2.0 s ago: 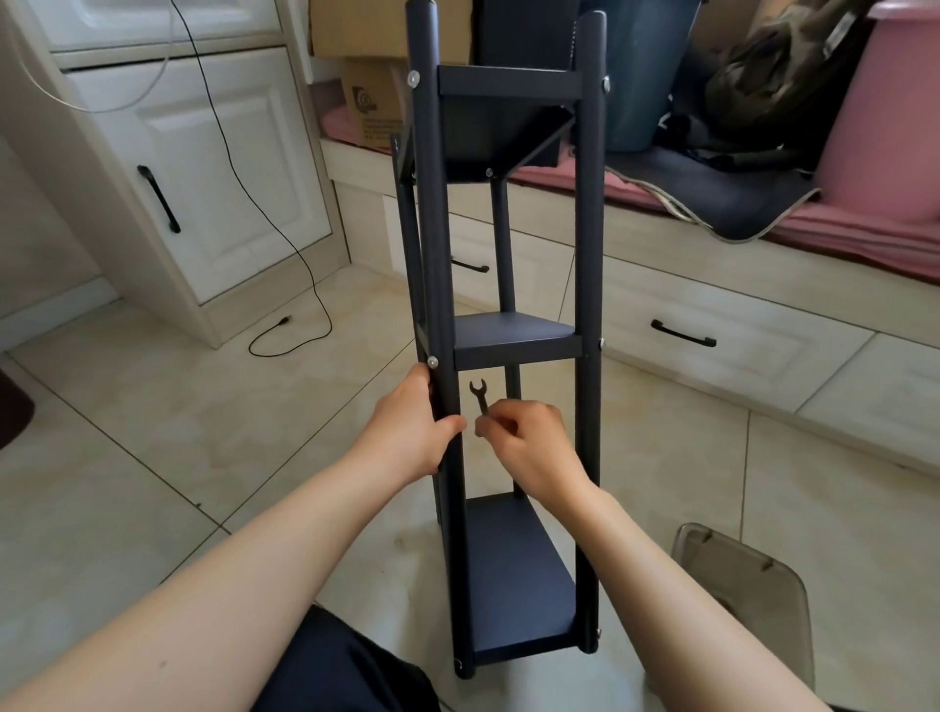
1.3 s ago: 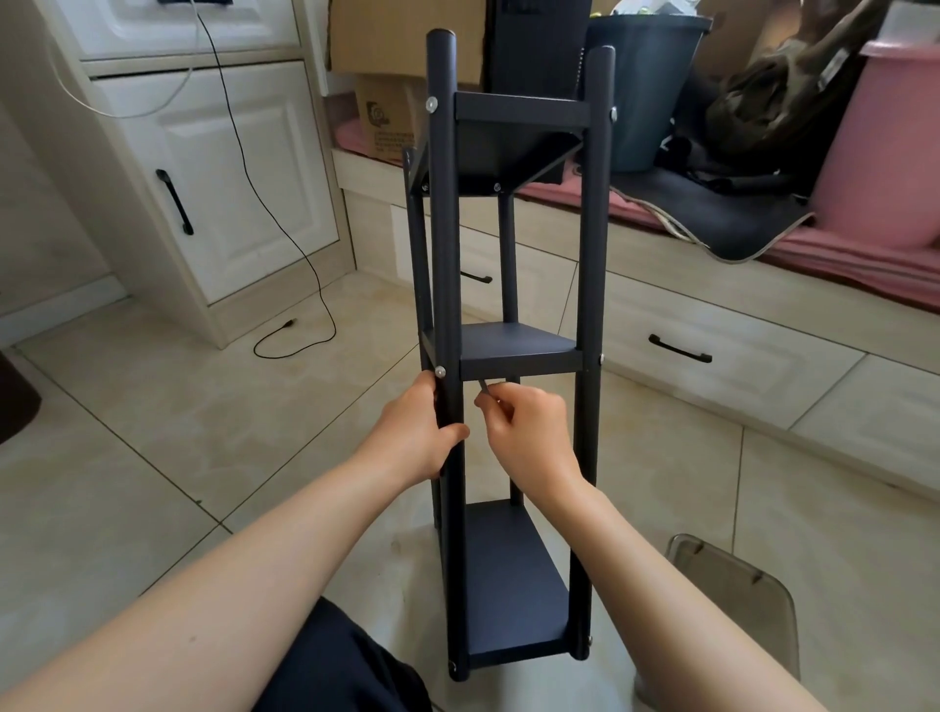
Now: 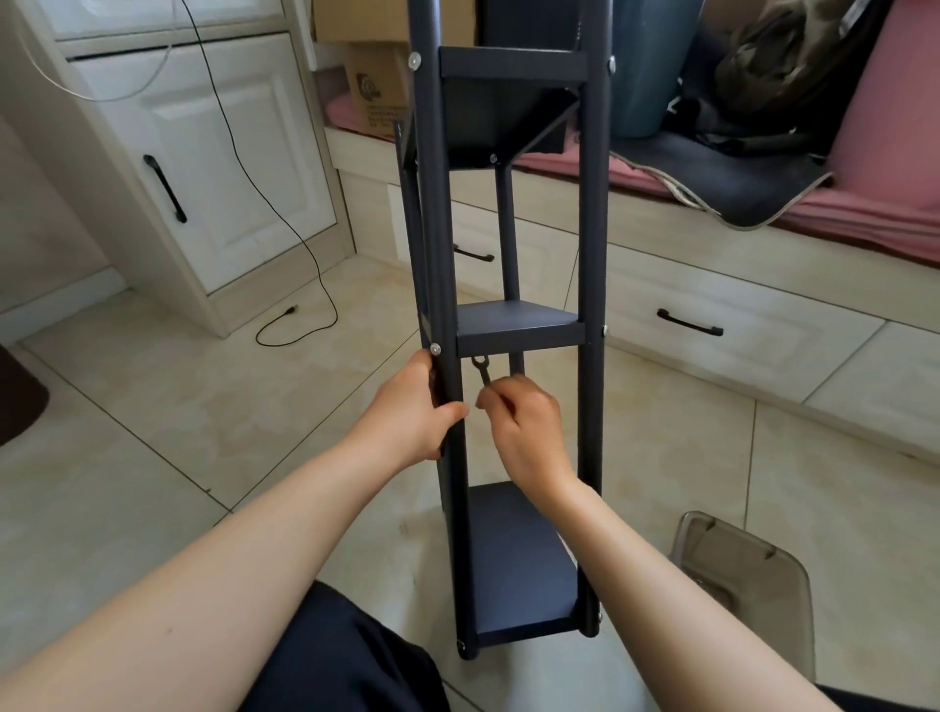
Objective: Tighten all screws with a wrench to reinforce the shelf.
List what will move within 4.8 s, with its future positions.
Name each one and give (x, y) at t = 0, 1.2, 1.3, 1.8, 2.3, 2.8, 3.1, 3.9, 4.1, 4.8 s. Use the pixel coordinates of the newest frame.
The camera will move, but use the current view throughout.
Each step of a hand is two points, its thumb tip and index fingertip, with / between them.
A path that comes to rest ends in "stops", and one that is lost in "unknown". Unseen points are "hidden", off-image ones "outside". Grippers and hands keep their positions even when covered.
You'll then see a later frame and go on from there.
black three-tier metal shelf: (502, 323) (500, 320) (501, 319) (506, 322) (502, 324) (511, 336) (515, 335) (538, 359) (534, 359) (541, 354)
small silver open-end wrench: (486, 377) (488, 363) (484, 362) (488, 373) (491, 384) (618, 303) (610, 279) (573, 269) (548, 275) (550, 279)
left hand: (465, 403)/(448, 362) (464, 401)/(448, 365) (464, 401)/(448, 365) (464, 400)/(453, 365) (466, 404)/(451, 366) (467, 426)/(454, 388) (457, 430)/(451, 389) (438, 413)/(438, 367) (429, 408)/(421, 366) (566, 467)/(549, 423)
right hand: (487, 394)/(475, 409) (484, 366)/(474, 381) (480, 366)/(471, 378) (466, 358)/(453, 371) (490, 394)/(479, 406) (611, 324)/(597, 348) (601, 305)/(586, 329) (555, 297)/(546, 312) (539, 303)/(526, 311) (542, 289)/(526, 295)

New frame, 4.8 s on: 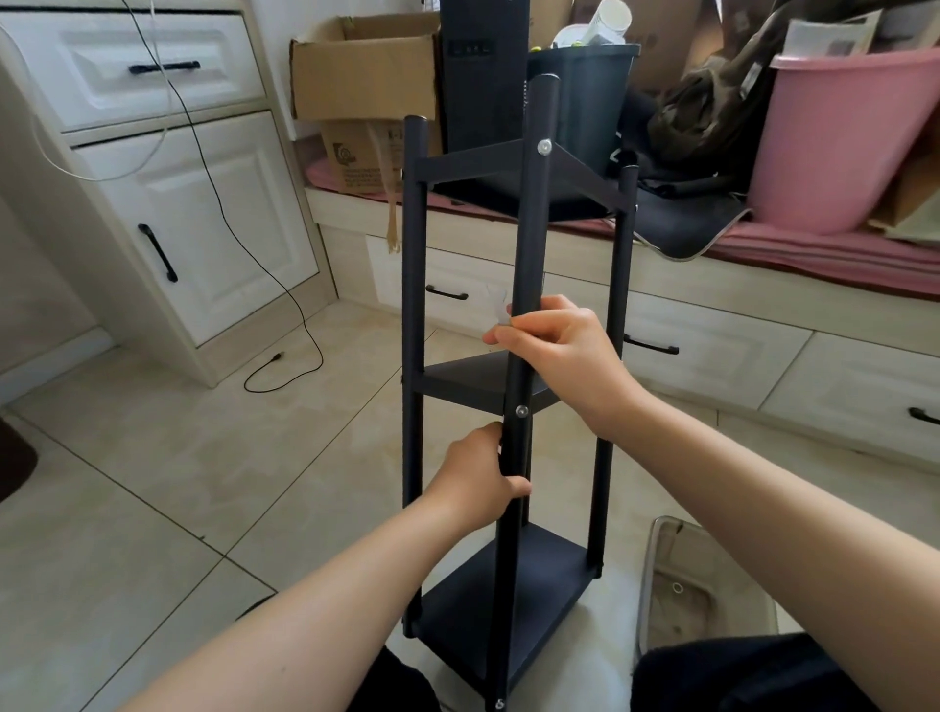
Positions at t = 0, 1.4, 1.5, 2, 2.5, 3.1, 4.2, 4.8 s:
black three-tier metal shelf: (502, 382) (517, 374) (518, 374) (512, 373) (514, 374) (512, 377) (512, 374) (522, 379)
small silver open-end wrench: (502, 320) (517, 412) (517, 412) (516, 414) hidden hidden (512, 420) hidden
left hand: (533, 477)/(517, 441) (503, 469)/(497, 421) (505, 470)/(500, 426) (501, 470)/(493, 423) (504, 474)/(498, 427) (494, 482)/(488, 437) stops
right hand: (496, 328)/(485, 334) (511, 417)/(498, 433) (512, 413)/(500, 431) (521, 420)/(506, 428) (507, 419)/(494, 426) (485, 419)/(483, 444) (517, 427)/(505, 441) (508, 425)/(498, 436)

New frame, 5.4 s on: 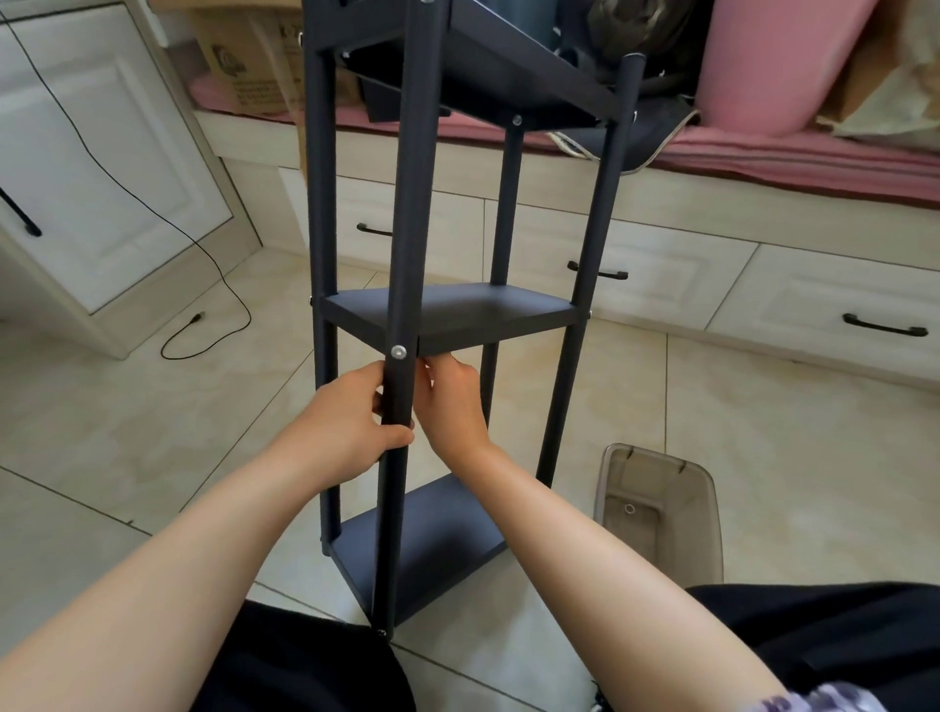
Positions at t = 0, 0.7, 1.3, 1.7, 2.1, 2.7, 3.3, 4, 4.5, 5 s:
black three-tier metal shelf: (446, 311) (415, 303) (406, 302) (404, 304) (411, 299) (417, 300) (412, 306) (441, 314) (457, 319) (467, 303)
small silver open-end wrench: hidden (408, 371) (371, 342) (376, 340) (372, 337) (386, 347) (582, 280) (570, 244) (579, 208) (583, 171)
left hand: (406, 433)/(409, 386) (363, 412)/(353, 359) (357, 408)/(348, 353) (355, 412)/(347, 359) (356, 406)/(354, 354) (348, 403)/(347, 358) (339, 419)/(331, 375) (314, 408)/(314, 381) (335, 432)/(320, 394) (350, 392)/(339, 372)
right hand: (412, 357)/(404, 370) (417, 379)/(400, 390) (386, 347)/(368, 360) (389, 343)/(374, 350) (379, 341)/(365, 343) (392, 363)/(380, 358) (577, 301)/(574, 312) (556, 259)/(558, 262) (559, 229)/(560, 232) (559, 196)/(556, 199)

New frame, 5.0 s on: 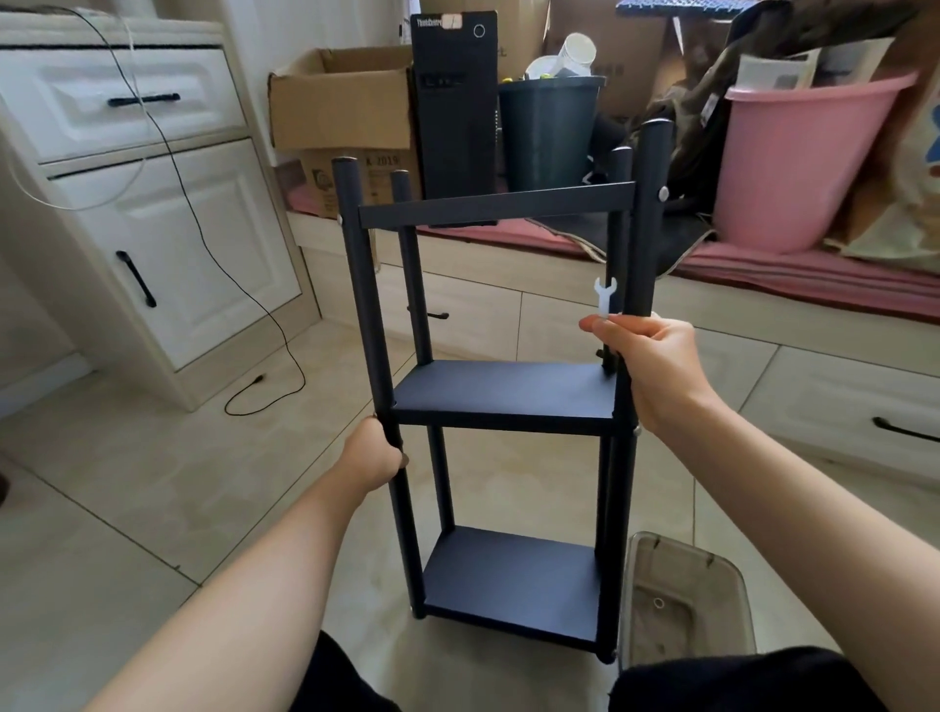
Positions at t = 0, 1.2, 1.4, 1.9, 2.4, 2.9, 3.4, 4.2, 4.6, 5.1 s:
black three-tier metal shelf: (507, 393) (469, 405) (463, 405) (472, 398) (463, 385) (444, 389) (445, 386) (446, 388) (450, 387) (454, 386)
small silver open-end wrench: (605, 302) (516, 311) (505, 310) (512, 311) (506, 437) (459, 442) (442, 430) stops
left hand: (399, 461)/(391, 443) (534, 496)/(504, 451) (571, 509)/(538, 462) (520, 487)/(512, 461) (473, 465)/(463, 431) (438, 473)/(430, 441) (429, 467)/(422, 436) (420, 473)/(418, 438) stops
right hand: (586, 318)/(583, 322) (501, 328)/(495, 331) (488, 328)/(481, 328) (503, 330)/(492, 334) (515, 454)/(509, 463) (462, 449)/(458, 458) (449, 440)/(438, 445) (437, 433)/(428, 430) (433, 434)/(418, 431) (418, 421)/(408, 424)

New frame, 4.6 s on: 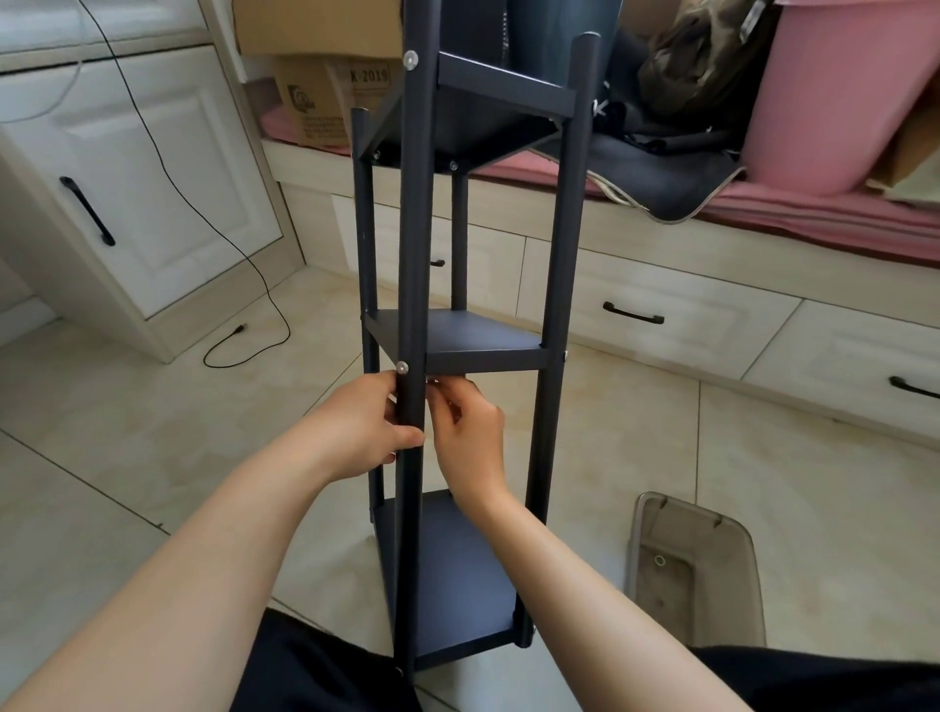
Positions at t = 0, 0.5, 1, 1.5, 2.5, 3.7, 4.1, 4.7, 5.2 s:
small silver open-end wrench: (435, 382) (437, 385) (439, 388) (425, 383) hidden (455, 393) (440, 381) (421, 375) (427, 392)
left hand: (420, 433)/(420, 396) (416, 434)/(417, 402) (416, 429)/(415, 396) (411, 431)/(412, 397) (409, 433)/(410, 400) (409, 434)/(411, 398) (402, 431)/(405, 397) (393, 430)/(400, 393) (398, 427)/(412, 394)
right hand: (434, 391)/(418, 387) (417, 375)/(405, 379) (445, 398)/(427, 404) (433, 389)/(417, 398) (414, 380)/(398, 392) (459, 406)/(445, 421) (444, 386)/(432, 392) (425, 381)/(414, 385) (416, 372)/(405, 388)

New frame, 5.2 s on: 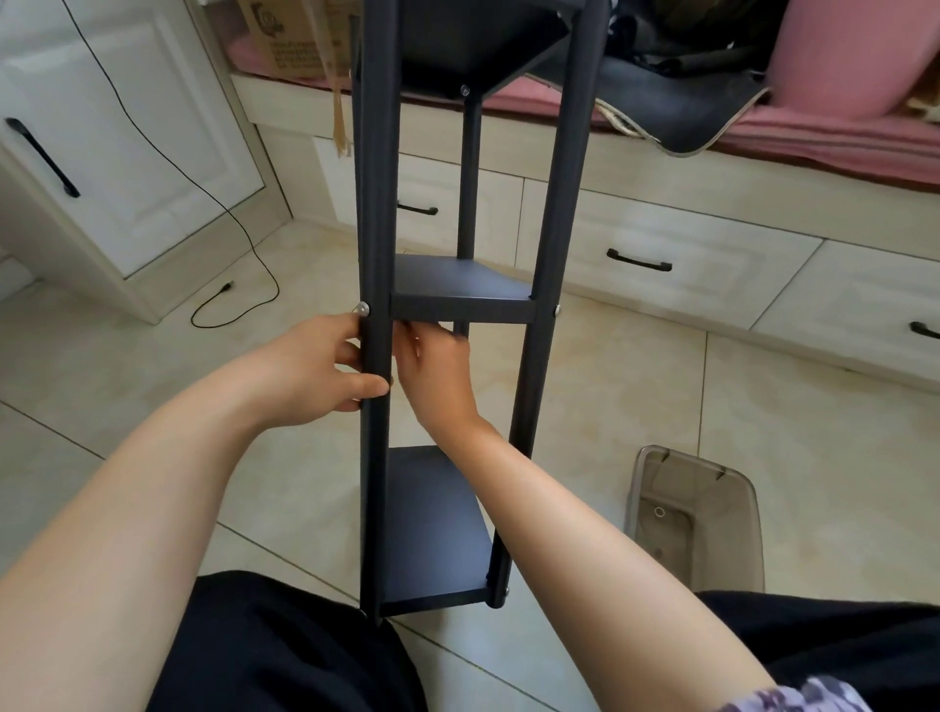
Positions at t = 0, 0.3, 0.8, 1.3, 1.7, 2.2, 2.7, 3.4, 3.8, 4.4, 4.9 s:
black three-tier metal shelf: (448, 283) (455, 285) (457, 292) (447, 298) (453, 298) (459, 294) (461, 294) (457, 291) (459, 290) (469, 292) (476, 287)
small silver open-end wrench: (412, 345) (417, 355) (425, 371) (546, 307) (595, 221) (575, 185) (566, 192) (505, 180) (519, 156) (533, 245) (508, 366)
left hand: (380, 382)/(394, 346) (379, 381)/(394, 344) (378, 387)/(388, 348) (369, 399)/(375, 356) (376, 395)/(380, 352) (371, 395)/(380, 360) (343, 354)/(359, 340) (467, 397)/(452, 391) (474, 393)/(465, 366) (465, 397)/(454, 360) (459, 389)/(447, 357)
right hand: (399, 324)/(389, 341) (394, 319)/(384, 327) (420, 384)/(420, 398) (555, 317)/(556, 355) (573, 247)/(566, 276) (556, 216)/(539, 248) (544, 218)/(533, 254) (489, 212)/(473, 245) (495, 191)/(477, 217) (521, 267)/(505, 291) (514, 381)/(498, 407)

